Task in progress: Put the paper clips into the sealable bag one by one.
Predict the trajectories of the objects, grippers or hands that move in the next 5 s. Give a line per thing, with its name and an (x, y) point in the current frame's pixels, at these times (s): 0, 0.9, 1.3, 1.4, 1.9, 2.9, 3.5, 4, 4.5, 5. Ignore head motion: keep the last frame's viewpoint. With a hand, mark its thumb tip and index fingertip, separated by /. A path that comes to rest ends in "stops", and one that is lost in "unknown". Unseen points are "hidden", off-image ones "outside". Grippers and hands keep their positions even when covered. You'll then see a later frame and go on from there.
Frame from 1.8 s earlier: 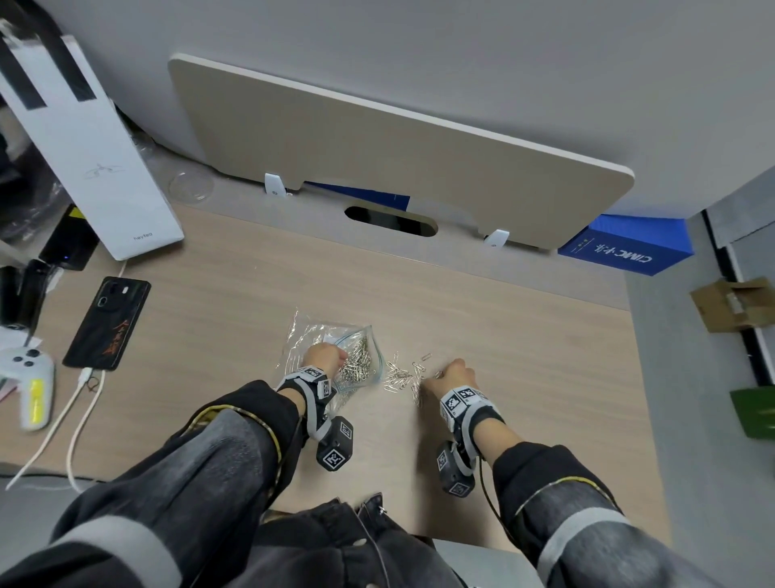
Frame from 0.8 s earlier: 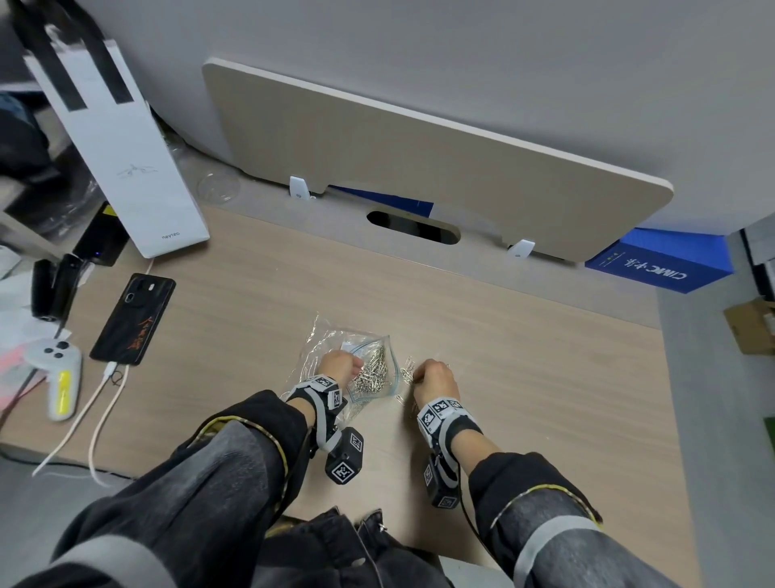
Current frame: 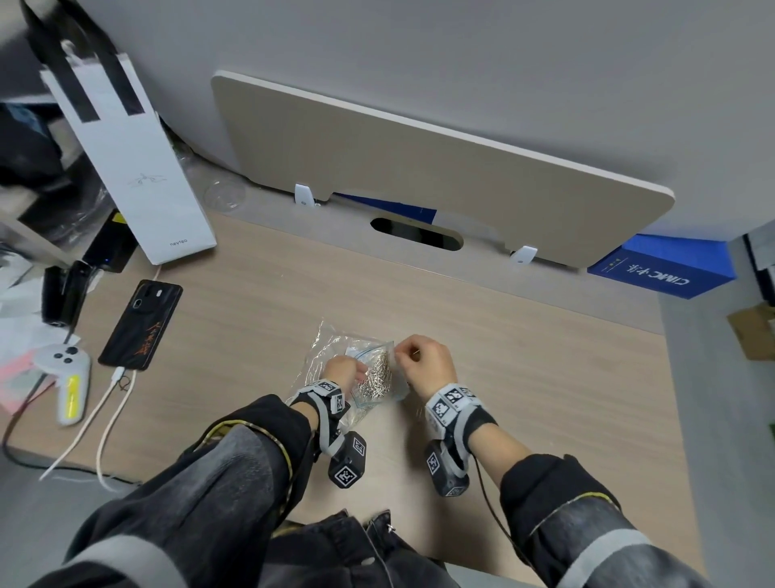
clear sealable plastic bag: (354, 367) (356, 370) (357, 369) (357, 368) (355, 367) (342, 370) stops
left hand: (356, 369)/(369, 374) (355, 369)/(369, 372) (354, 369)/(368, 372) (354, 369)/(369, 373) (355, 368)/(369, 374) (344, 366)/(349, 367) (341, 370)/(356, 374) stops
right hand: (399, 357)/(395, 358) (419, 376)/(417, 374) (420, 383)/(421, 378) (419, 384)/(422, 380) (387, 371)/(389, 369) (403, 384)/(402, 378) (413, 400)/(405, 396) (406, 408)/(404, 405) (376, 371)/(374, 373) (433, 380)/(410, 362)

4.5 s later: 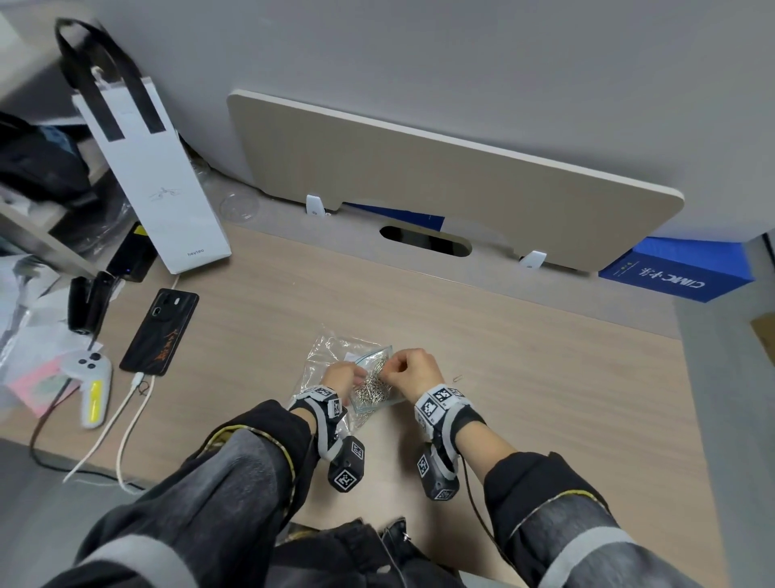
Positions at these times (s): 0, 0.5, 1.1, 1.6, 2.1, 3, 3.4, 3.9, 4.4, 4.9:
bunch of silver paper clips: hidden hidden (437, 408) (432, 407) (429, 409) (434, 407) (447, 406) (384, 373) hidden hidden
right hand: (386, 375)/(384, 377) (443, 385)/(420, 367) (477, 400)/(458, 379) (436, 416)/(435, 396) (434, 422)/(434, 405) (441, 414)/(438, 411) (446, 402)/(446, 402) (385, 377)/(387, 377) (462, 407)/(460, 411) (454, 412)/(457, 406)

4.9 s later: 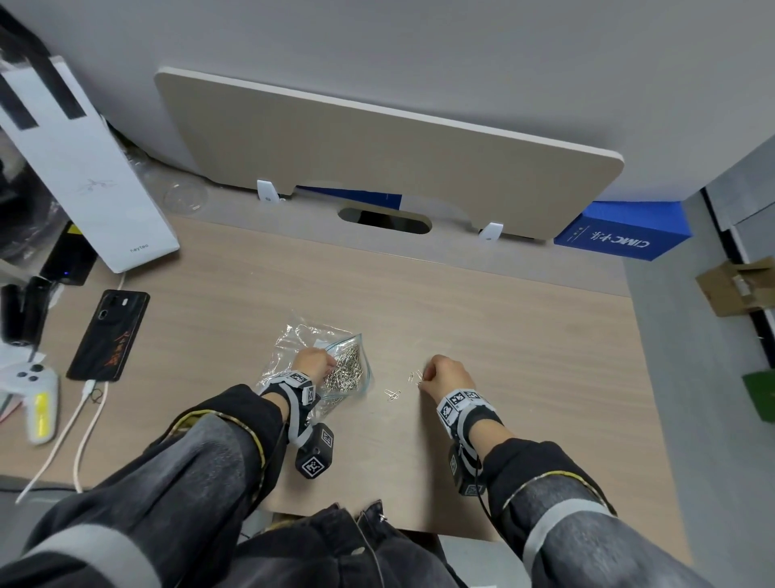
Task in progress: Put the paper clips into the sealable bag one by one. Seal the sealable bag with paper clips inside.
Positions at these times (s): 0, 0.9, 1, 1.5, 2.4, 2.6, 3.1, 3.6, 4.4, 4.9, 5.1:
clear sealable plastic bag: (322, 363) (321, 362) (321, 362) (323, 362) (323, 361) (322, 362) (322, 361) (322, 360) (383, 277) (400, 243) (395, 250)
left hand: (327, 362)/(331, 367) (328, 363)/(335, 368) (328, 367)/(332, 369) (330, 365)/(334, 368) (327, 361)/(335, 366) (325, 361)/(336, 366) (329, 360)/(334, 363) (331, 362)/(335, 364) (371, 252)/(371, 252) (400, 244)/(405, 236) (398, 248)/(400, 237)
right hand: (423, 385)/(426, 379) (404, 372)/(409, 374) (383, 364)/(387, 364) (414, 362)/(411, 365) (390, 395)/(392, 388) (390, 392)/(389, 388) (389, 372)/(394, 371) (363, 342)/(372, 345) (420, 238)/(427, 249) (410, 262)/(450, 266) (422, 275)/(441, 277)

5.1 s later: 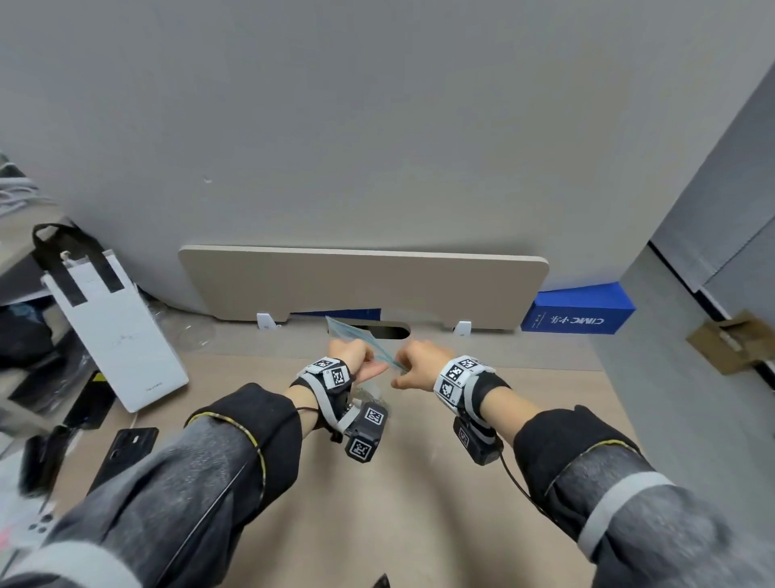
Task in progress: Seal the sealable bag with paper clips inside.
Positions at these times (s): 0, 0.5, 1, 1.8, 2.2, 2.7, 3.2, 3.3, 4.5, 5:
clear sealable plastic bag: (368, 361) (404, 386) (402, 406) (413, 393) (411, 397) (408, 403) (407, 407) (406, 408) (406, 389) (409, 393)
left hand: (370, 359)/(371, 350) (402, 356)/(398, 354) (409, 376)/(406, 377) (376, 364)/(374, 364) (370, 365)/(372, 368) (381, 374)/(378, 378) (389, 379)/(386, 382) (391, 378)/(388, 380) (383, 357)/(376, 360) (376, 357)/(370, 361)
right hand: (393, 379)/(410, 379) (411, 355)/(417, 362) (431, 380)/(425, 385) (454, 364)/(453, 366) (443, 367)/(444, 366) (411, 373)/(412, 372) (404, 381)/(407, 378) (399, 382)/(403, 380) (421, 362)/(431, 361) (447, 371)/(456, 371)

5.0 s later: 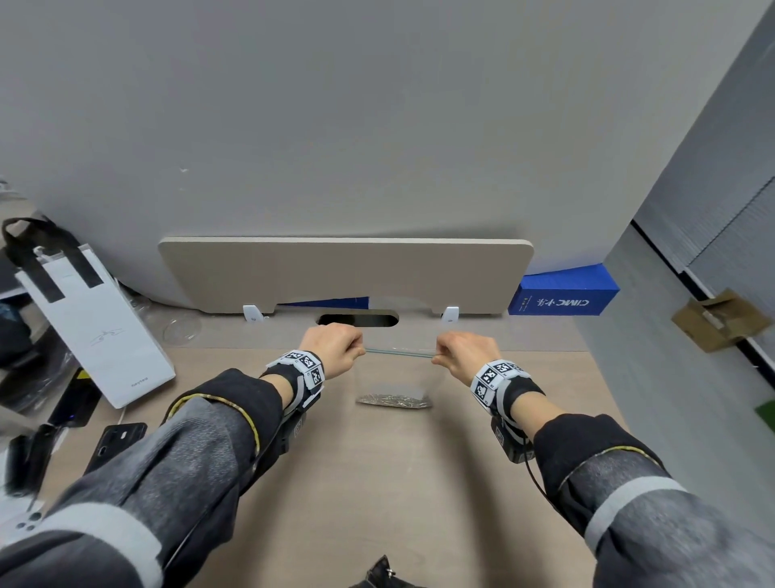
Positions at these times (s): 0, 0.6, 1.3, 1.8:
clear sealable plastic bag: (396, 378) (398, 382) (440, 396) (512, 399)
left hand: (362, 344)/(357, 348) (359, 349)/(351, 351) (400, 358)/(396, 368) (464, 356)/(465, 363)
right hand: (433, 355)/(442, 355) (436, 358)/(452, 359) (459, 373)/(475, 380) (550, 357)/(537, 361)

